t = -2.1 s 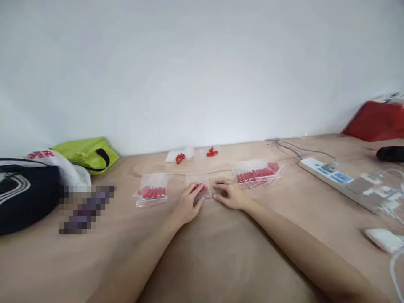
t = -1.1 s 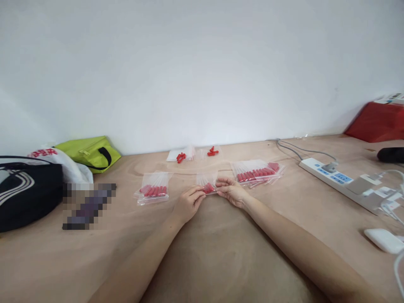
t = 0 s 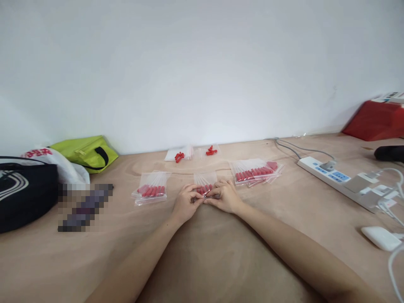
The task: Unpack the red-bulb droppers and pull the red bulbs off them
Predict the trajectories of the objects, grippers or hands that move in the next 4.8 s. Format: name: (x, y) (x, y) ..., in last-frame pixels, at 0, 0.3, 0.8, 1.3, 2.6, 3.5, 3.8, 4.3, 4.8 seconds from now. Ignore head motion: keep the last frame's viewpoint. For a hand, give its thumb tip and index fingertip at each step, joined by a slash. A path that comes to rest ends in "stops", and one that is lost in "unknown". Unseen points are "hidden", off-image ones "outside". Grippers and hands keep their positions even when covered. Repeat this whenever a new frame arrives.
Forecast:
bunch of red-bulb droppers: hidden hidden hidden hidden (209, 194) (207, 191) (210, 191) (213, 190) (221, 184)
left hand: (203, 199)/(204, 200) (204, 200)/(204, 200) (204, 197)/(209, 199) (204, 197)/(207, 202) (201, 200)/(205, 194) (200, 198)/(202, 195) (200, 198)/(203, 193) (199, 197)/(202, 188) (198, 198)/(200, 187)
right hand: (205, 201)/(206, 198) (207, 199)/(206, 200) (210, 195)/(209, 197) (209, 195)/(209, 197) (217, 190)/(215, 189) (215, 198)/(211, 191) (213, 199)/(212, 191) (217, 196)/(217, 193) (221, 183)/(225, 181)

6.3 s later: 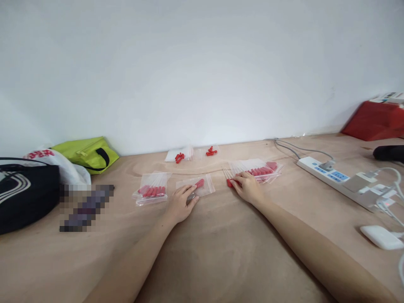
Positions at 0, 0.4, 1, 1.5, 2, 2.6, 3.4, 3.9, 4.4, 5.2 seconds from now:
clear zip bag: (196, 187) (197, 188) (197, 192) (198, 190) (196, 192) (191, 188) (187, 188) (175, 184) (171, 186) (171, 186)
clear zip bag: (153, 188) (153, 188) (153, 188) (153, 188) (153, 188) (153, 188) (153, 188) (153, 188) (154, 187) (193, 187)
small bunch of red-bulb droppers: (198, 185) (198, 185) (202, 191) (203, 193) (223, 190) (227, 177) stops
left hand: (196, 197)/(197, 186) (198, 198)/(198, 187) (197, 196)/(200, 189) (199, 199)/(201, 188) (197, 201)/(201, 188) (200, 199)/(201, 189) (198, 194)/(198, 185) (189, 180)/(179, 177) (147, 182)/(143, 185) (177, 177)/(179, 177)
right hand: (232, 181)/(231, 183) (231, 188)/(228, 183) (209, 192)/(211, 190) (206, 198)/(208, 191) (225, 193)/(225, 190) (226, 181)/(218, 179) (225, 185)/(226, 184) (227, 186)/(226, 186) (225, 187)/(224, 187) (228, 183)/(228, 182)

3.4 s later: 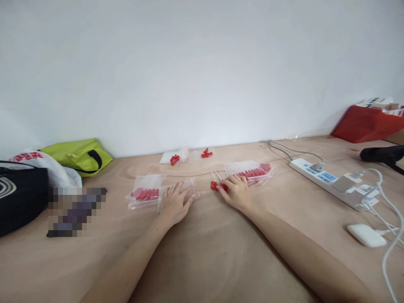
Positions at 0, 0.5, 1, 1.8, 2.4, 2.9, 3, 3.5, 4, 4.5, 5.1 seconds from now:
clear zip bag: (179, 191) (167, 187) (163, 189) stops
clear zip bag: (146, 190) (146, 190) (147, 190) (187, 189) (191, 192) (190, 191) (189, 192) (189, 190) stops
left hand: (192, 196)/(192, 187) (184, 182)/(174, 180) (141, 185)/(137, 188) (172, 179)/(173, 180) (197, 207)/(197, 197) (196, 204)/(195, 205) (198, 206)/(196, 206) (195, 201)/(195, 205) (195, 202)/(196, 205) (195, 203)/(195, 204) (193, 198)/(194, 202)
right hand: (219, 186)/(220, 185) (221, 188)/(220, 187) (219, 189)/(218, 189) (222, 185)/(222, 184) (219, 185)/(222, 186) (208, 201)/(207, 199) (206, 200)/(207, 200) (204, 201)/(203, 197) (204, 199)/(204, 197) (202, 199)/(199, 200) (198, 202)/(198, 206)

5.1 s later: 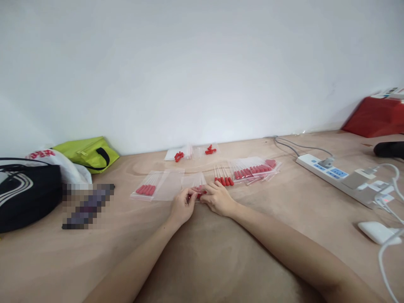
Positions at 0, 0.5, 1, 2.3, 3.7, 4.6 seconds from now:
clear zip bag: (194, 184) (208, 200) (209, 202) stops
bunch of red-bulb droppers: (197, 189) (209, 203) (210, 203) (206, 205) (206, 206) (211, 203)
left hand: (197, 194)/(198, 198) (202, 203)/(206, 191) (203, 203)/(204, 204) (202, 202)/(199, 203) (201, 209)/(205, 200) (203, 208)/(206, 193)
right hand: (202, 198)/(202, 202) (222, 205)/(223, 207) (218, 202)/(215, 198) (213, 204)/(214, 199) (217, 203)/(215, 200) (213, 211)/(213, 202)

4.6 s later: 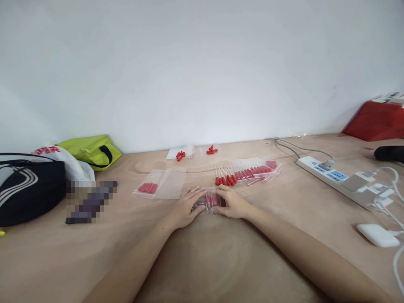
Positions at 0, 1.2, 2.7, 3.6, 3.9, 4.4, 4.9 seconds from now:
clear zip bag: (208, 202) (210, 202) (208, 205) (178, 193) (175, 191) (170, 194) (170, 194)
clear zip bag of red-bulb droppers: (150, 184) (150, 184) (150, 184) (150, 184) (150, 184) (149, 185) (172, 179)
bunch of red-bulb droppers: (211, 201) (222, 192) (225, 176) (225, 179) (225, 177) (225, 176) (227, 174)
left hand: (204, 206)/(207, 192) (206, 210)/(207, 191) (204, 201)/(206, 195) (173, 187)/(173, 181) (168, 184)/(168, 179) (150, 183)/(141, 185) (177, 181)/(162, 168)
right hand: (213, 209)/(213, 200) (224, 201)/(222, 195) (221, 179)/(216, 178) (220, 185)/(220, 178) (223, 184)/(221, 179) (217, 182)/(222, 178) (218, 193)/(218, 193)

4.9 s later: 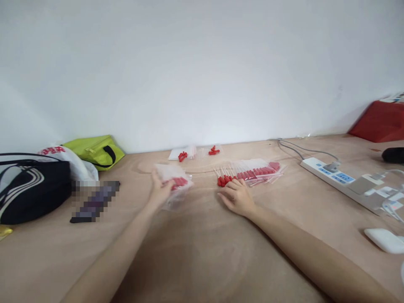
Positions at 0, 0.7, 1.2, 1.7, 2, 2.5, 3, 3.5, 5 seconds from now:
clear zip bag: (172, 200) (172, 200) (172, 200) (172, 200) (172, 200) (172, 200) (172, 200) (171, 192) (167, 190)
clear zip bag of red-bulb droppers: (174, 180) (204, 189) (205, 187) (206, 186) (206, 186) (205, 186) (205, 186) (210, 197) (212, 205)
left hand: (179, 182)/(164, 169) (207, 202)/(205, 197) (208, 199)/(210, 202) (206, 200)/(207, 200) (207, 200)/(207, 201) (210, 197)/(212, 198) (207, 193)/(209, 196) (190, 190)/(188, 182) (206, 211)/(209, 196)
right hand: (220, 194)/(220, 194) (218, 198)/(217, 198) (218, 197)/(218, 197) (216, 197)/(214, 198) (216, 197)/(213, 199) (215, 195)/(211, 198) (212, 198)/(211, 202) (224, 201)/(225, 204) (219, 210)/(216, 195)

